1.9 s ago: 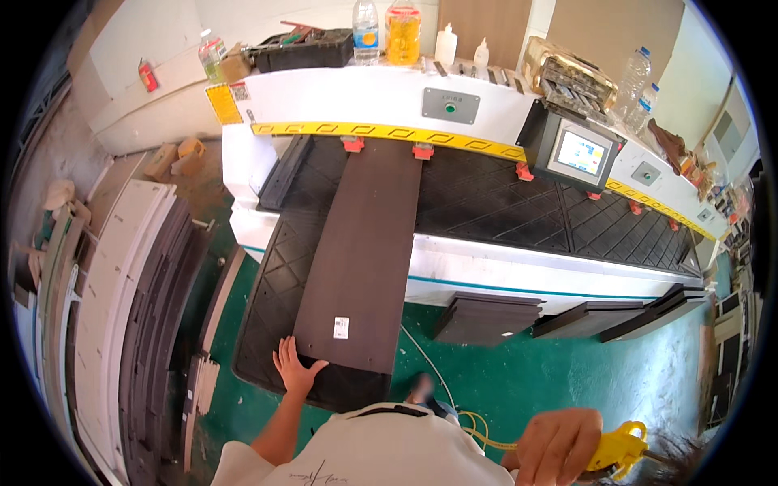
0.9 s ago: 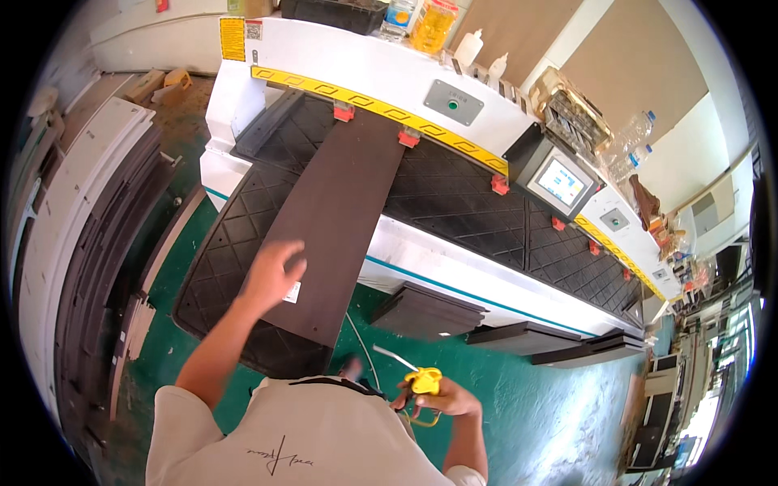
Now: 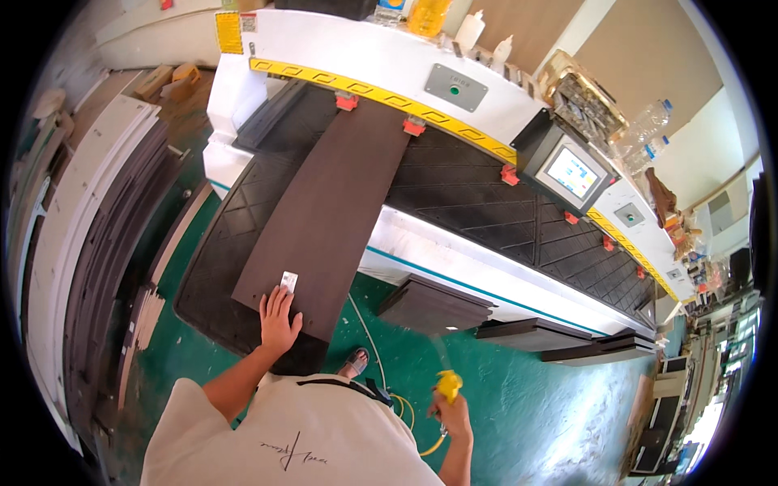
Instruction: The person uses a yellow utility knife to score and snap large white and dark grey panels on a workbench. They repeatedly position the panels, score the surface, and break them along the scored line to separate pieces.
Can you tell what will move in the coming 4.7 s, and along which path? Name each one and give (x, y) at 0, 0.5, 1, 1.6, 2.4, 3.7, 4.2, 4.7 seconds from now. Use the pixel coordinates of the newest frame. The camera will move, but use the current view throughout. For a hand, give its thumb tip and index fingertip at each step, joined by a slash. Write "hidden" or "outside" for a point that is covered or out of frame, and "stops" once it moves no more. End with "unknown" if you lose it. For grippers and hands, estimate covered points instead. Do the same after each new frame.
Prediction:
dark brown panel with white label: (326, 211) (320, 227) (322, 224) (273, 287) (278, 311) (385, 258) (329, 238) (332, 225)
yellow air blow gun with hose: (449, 385) (422, 375) (389, 350) (436, 286) (428, 342) (458, 370) (374, 329) (387, 295)
left hand: (299, 316)/(291, 296) (322, 340)/(308, 322) (331, 345)/(310, 328) (180, 394)/(170, 389) (145, 280)/(141, 284) (367, 315)/(366, 293) (311, 360)/(304, 327) (318, 358)/(314, 324)
right hand: (438, 392)/(435, 392) (414, 386)/(420, 386) (401, 357)/(389, 367) (433, 298)/(441, 303) (421, 354)/(433, 362) (429, 378)/(438, 367) (359, 347)/(363, 341) (369, 311)/(373, 308)

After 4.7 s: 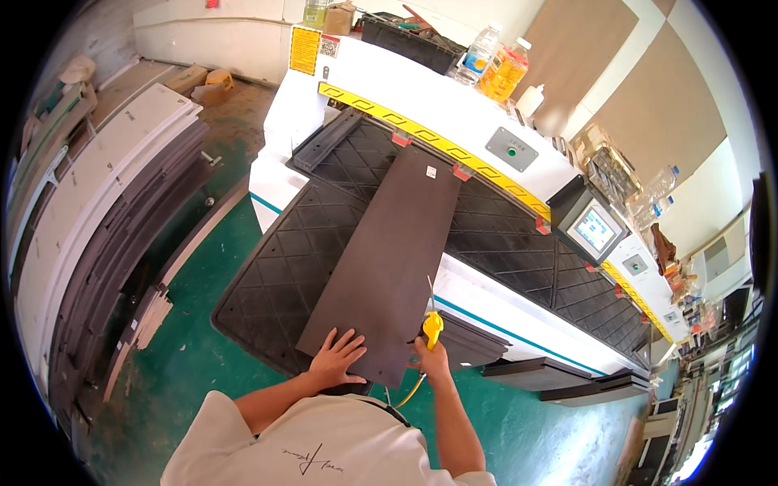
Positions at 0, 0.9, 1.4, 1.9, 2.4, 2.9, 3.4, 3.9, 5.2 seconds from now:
dark brown panel with white label: (391, 259) (380, 245) (386, 239) (387, 242) (389, 241) (389, 245) (384, 253) (386, 251) hidden
yellow air blow gun with hose: (433, 327) (481, 283) (512, 199) (486, 214) (495, 320) (454, 389) (426, 408) (419, 407) (457, 393)
left hand: (364, 383)/(363, 350) (347, 360)/(346, 337) (348, 361)/(344, 337) (347, 361)/(344, 335) (343, 356)/(340, 333) (345, 354)/(331, 319) (328, 344)/(303, 308) (329, 344)/(305, 309) unknown
right hand: (417, 340)/(417, 338) (471, 309)/(471, 290) (492, 216)/(498, 209) (471, 234)/(473, 227) (479, 332)/(481, 331) (451, 411)/(452, 402) (427, 429)/(428, 419) (418, 426)/(416, 418) (467, 404)/(435, 401)

